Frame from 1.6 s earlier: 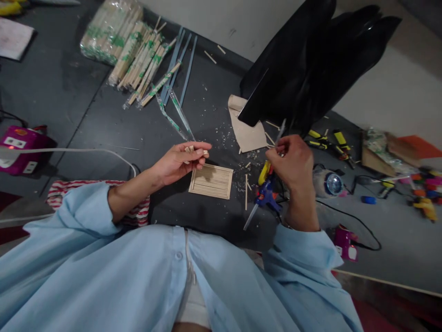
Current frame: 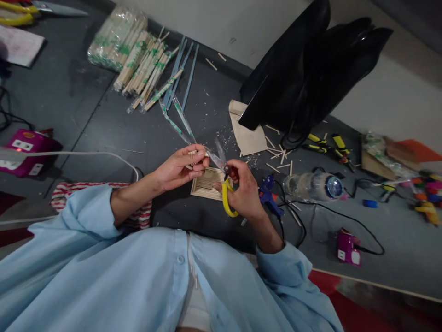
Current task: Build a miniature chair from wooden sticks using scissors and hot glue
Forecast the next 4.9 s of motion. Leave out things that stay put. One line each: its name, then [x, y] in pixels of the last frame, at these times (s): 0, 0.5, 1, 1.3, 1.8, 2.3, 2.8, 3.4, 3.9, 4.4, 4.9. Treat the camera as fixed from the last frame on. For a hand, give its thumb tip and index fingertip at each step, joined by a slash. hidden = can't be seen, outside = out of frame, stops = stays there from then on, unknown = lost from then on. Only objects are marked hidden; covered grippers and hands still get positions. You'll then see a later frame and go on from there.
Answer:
left hand: [208, 154]/[207, 153] [207, 157]/[205, 155] [207, 160]/[206, 157] [206, 159]/[206, 157] [206, 162]/[205, 158] [206, 163]/[204, 159] [209, 162]/[204, 163] stops
right hand: [215, 181]/[224, 165] [220, 179]/[215, 162] [222, 182]/[216, 161] [224, 183]/[216, 162] [224, 180]/[217, 166] [224, 181]/[217, 164] [227, 180]/[219, 167] [225, 179]/[217, 165] [225, 180]/[217, 165] [225, 178]/[219, 164] [228, 178]/[220, 168]

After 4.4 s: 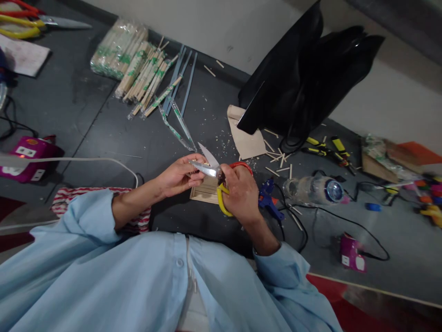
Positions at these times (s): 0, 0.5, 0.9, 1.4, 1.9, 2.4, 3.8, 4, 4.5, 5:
red and yellow handled scissors: [221, 178] [222, 177] [221, 178] [222, 179] [241, 166] [249, 171] stops
left hand: [206, 167]/[200, 166] [206, 164]/[201, 165] [205, 164]/[199, 165] [205, 165]/[200, 164] [203, 156]/[204, 157] [208, 160]/[203, 158] [190, 167]/[197, 166] stops
right hand: [223, 182]/[217, 167] [227, 182]/[218, 172] [223, 182]/[216, 170] [226, 181]/[217, 171] [241, 168]/[240, 158] [214, 160]/[215, 142] [202, 169]/[196, 165] stops

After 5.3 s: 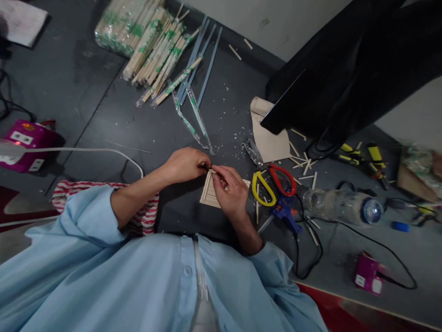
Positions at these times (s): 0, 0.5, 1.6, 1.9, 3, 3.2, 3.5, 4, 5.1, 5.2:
rectangular wooden stick panel: [212, 191] [212, 191] [212, 191] [212, 191] [222, 187] [221, 187] [224, 189] [224, 191] stops
short wooden stick pieces: [211, 171] [212, 171] [211, 171] [214, 171] [224, 171] [223, 171] [224, 174] [226, 177] stops
left hand: [203, 168]/[209, 167] [203, 168]/[209, 166] [203, 168]/[209, 167] [203, 167]/[208, 167] [222, 185]/[222, 182] [221, 183]/[219, 183] [221, 183]/[222, 184] [222, 189]/[224, 187] [223, 192]/[222, 192] [223, 192]/[220, 192]
right hand: [215, 174]/[209, 166] [213, 173]/[210, 167] [213, 173]/[209, 167] [218, 175]/[215, 163] [235, 174]/[229, 168] [233, 175]/[230, 166] [221, 183]/[229, 170] [223, 182]/[227, 176] stops

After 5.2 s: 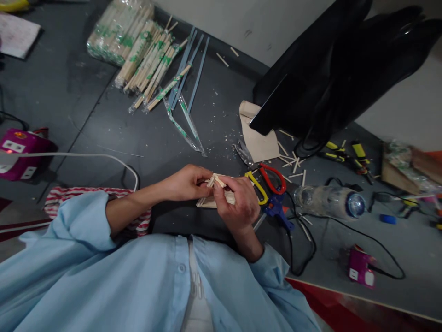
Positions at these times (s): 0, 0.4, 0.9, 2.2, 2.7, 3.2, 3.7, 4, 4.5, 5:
rectangular wooden stick panel: [217, 193] [217, 192] [216, 193] [216, 193] [216, 193] [218, 188] [216, 187] [215, 189] [215, 190] [209, 203]
short wooden stick pieces: [218, 180] [217, 180] [217, 180] [216, 181] [215, 179] [211, 171] [211, 171] [214, 172] [213, 173] [209, 177]
left hand: [215, 191]/[212, 192] [214, 191]/[211, 193] [211, 190]/[216, 190] [211, 189]/[208, 192] [212, 189]/[216, 188] [215, 183]/[218, 180] [218, 182]/[216, 181] [217, 184]/[215, 183] [217, 184]/[218, 185] [210, 192]/[203, 193]
right hand: [217, 181]/[217, 178] [217, 181]/[215, 178] [213, 183]/[220, 175] [215, 182]/[216, 180] [213, 183]/[221, 176] [230, 180]/[232, 172] [224, 180]/[223, 175] [220, 180]/[224, 167] [220, 182]/[225, 170] [233, 176]/[230, 168]

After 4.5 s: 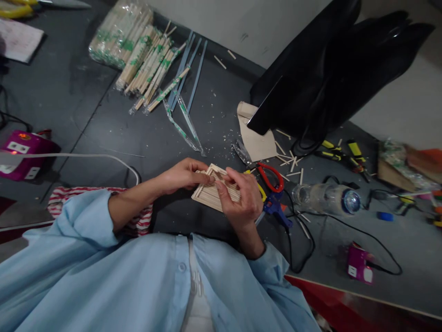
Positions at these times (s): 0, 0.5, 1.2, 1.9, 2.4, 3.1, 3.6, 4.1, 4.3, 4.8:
rectangular wooden stick panel: [214, 188] [208, 202] [204, 204] stops
short wooden stick pieces: [212, 172] [208, 176] [201, 179] [201, 180] [202, 179] [202, 179] [190, 162] [202, 185] [218, 181] [231, 180]
left hand: [216, 183]/[217, 183] [209, 191]/[203, 192] [191, 187]/[186, 188] [187, 172]/[186, 173] [187, 171]/[186, 173] [195, 165]/[189, 169] [198, 133]/[211, 156] [217, 167]/[223, 179] [220, 176]/[213, 182] [217, 181]/[212, 180]
right hand: [219, 181]/[224, 168] [231, 174]/[229, 167] [209, 178]/[204, 173] [198, 182]/[197, 176] [198, 180]/[196, 177] [202, 180]/[198, 175] [219, 177]/[214, 168] [208, 187]/[203, 178] [223, 182]/[217, 172] [237, 178]/[231, 174]

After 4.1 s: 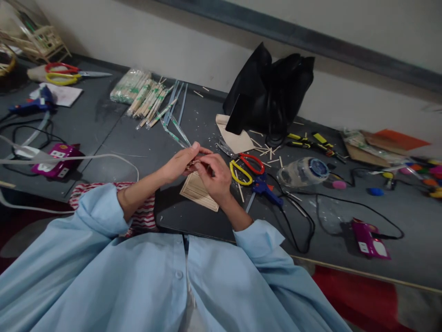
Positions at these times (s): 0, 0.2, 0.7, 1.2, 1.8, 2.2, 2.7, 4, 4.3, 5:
red and yellow handled scissors: [240, 163] [240, 163] [240, 163] [240, 163] [240, 163] [237, 163] [240, 164] [220, 169] [218, 171] [216, 172]
short wooden stick pieces: [194, 162] [205, 156] [214, 155] [208, 162] [198, 146] [194, 143] [195, 144] [199, 149] [198, 152] [196, 155]
left hand: [200, 141]/[209, 158] [203, 146]/[202, 160] [202, 149]/[200, 155] [210, 165]/[212, 157] [201, 148]/[202, 149] [198, 145]/[201, 146] [196, 145]/[201, 146] [204, 151]/[202, 150] [205, 156]/[205, 157] [204, 159]/[205, 157]
right hand: [198, 162]/[194, 158] [208, 155]/[204, 152] [217, 150]/[214, 152] [210, 154]/[207, 163] [188, 178]/[187, 188] [243, 167]/[240, 158] [238, 168]/[240, 152] [211, 171]/[215, 158] [209, 174]/[211, 160] [209, 175]/[211, 159]

